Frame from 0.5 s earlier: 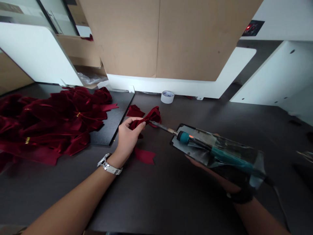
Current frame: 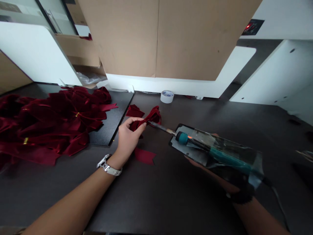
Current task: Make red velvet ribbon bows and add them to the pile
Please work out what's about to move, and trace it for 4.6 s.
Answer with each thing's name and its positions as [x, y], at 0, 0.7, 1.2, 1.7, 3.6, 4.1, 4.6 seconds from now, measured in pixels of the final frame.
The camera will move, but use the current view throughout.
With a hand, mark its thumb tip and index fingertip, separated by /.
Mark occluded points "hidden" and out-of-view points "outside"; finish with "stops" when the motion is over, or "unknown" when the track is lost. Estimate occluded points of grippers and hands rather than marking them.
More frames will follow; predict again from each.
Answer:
red velvet bow: [146, 121] [142, 118] [173, 152] [176, 153] hidden hidden hidden
left hand: [146, 124]/[144, 121] [141, 121]/[139, 119] [172, 168]/[173, 166] [178, 163]/[176, 164] unknown

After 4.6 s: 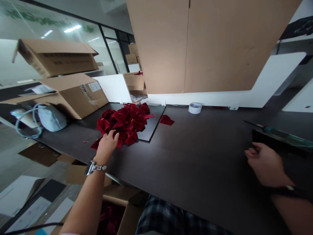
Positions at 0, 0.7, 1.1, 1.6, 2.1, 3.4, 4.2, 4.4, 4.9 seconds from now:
red velvet bow with gold tie: [112, 136] [144, 126] [172, 122] [186, 149] [190, 150] stops
short red velvet ribbon piece: hidden hidden hidden hidden hidden [166, 116] [172, 125] stops
left hand: [118, 134]/[116, 131] [151, 128]/[144, 121] [178, 127]/[174, 121] [190, 149]/[190, 149] [167, 124]/[168, 123] [163, 117]/[163, 118] [167, 123]/[167, 122] [170, 126]/[169, 123] [168, 126]/[171, 123]
right hand: [247, 136]/[248, 143] [214, 141]/[217, 143] [206, 143]/[208, 147] [207, 141]/[206, 145] [208, 141]/[207, 144] [206, 142]/[205, 144] [205, 142]/[204, 145] stops

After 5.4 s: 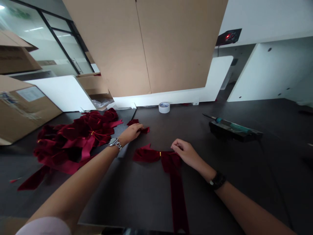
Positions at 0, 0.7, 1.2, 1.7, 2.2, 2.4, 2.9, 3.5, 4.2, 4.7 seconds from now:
short red velvet ribbon piece: [145, 130] [144, 130] [144, 133] [144, 133] [143, 134] [142, 131] [149, 131] [166, 151] [170, 152] [164, 157]
left hand: [139, 132]/[144, 130] [139, 133]/[143, 130] [141, 131]/[141, 132] [142, 134]/[141, 134] [143, 133]/[141, 133] [141, 127]/[141, 129] [151, 126]/[149, 128] [168, 155]/[166, 147] [169, 152]/[171, 159] [167, 148]/[169, 159]
right hand: [172, 146]/[172, 149] [172, 147]/[172, 150] [171, 147]/[172, 150] [171, 147]/[172, 151] [171, 148]/[172, 152] [171, 148]/[172, 152] [175, 140]/[175, 143] [170, 149]/[174, 154] [173, 148]/[170, 144] [170, 154]/[172, 155]

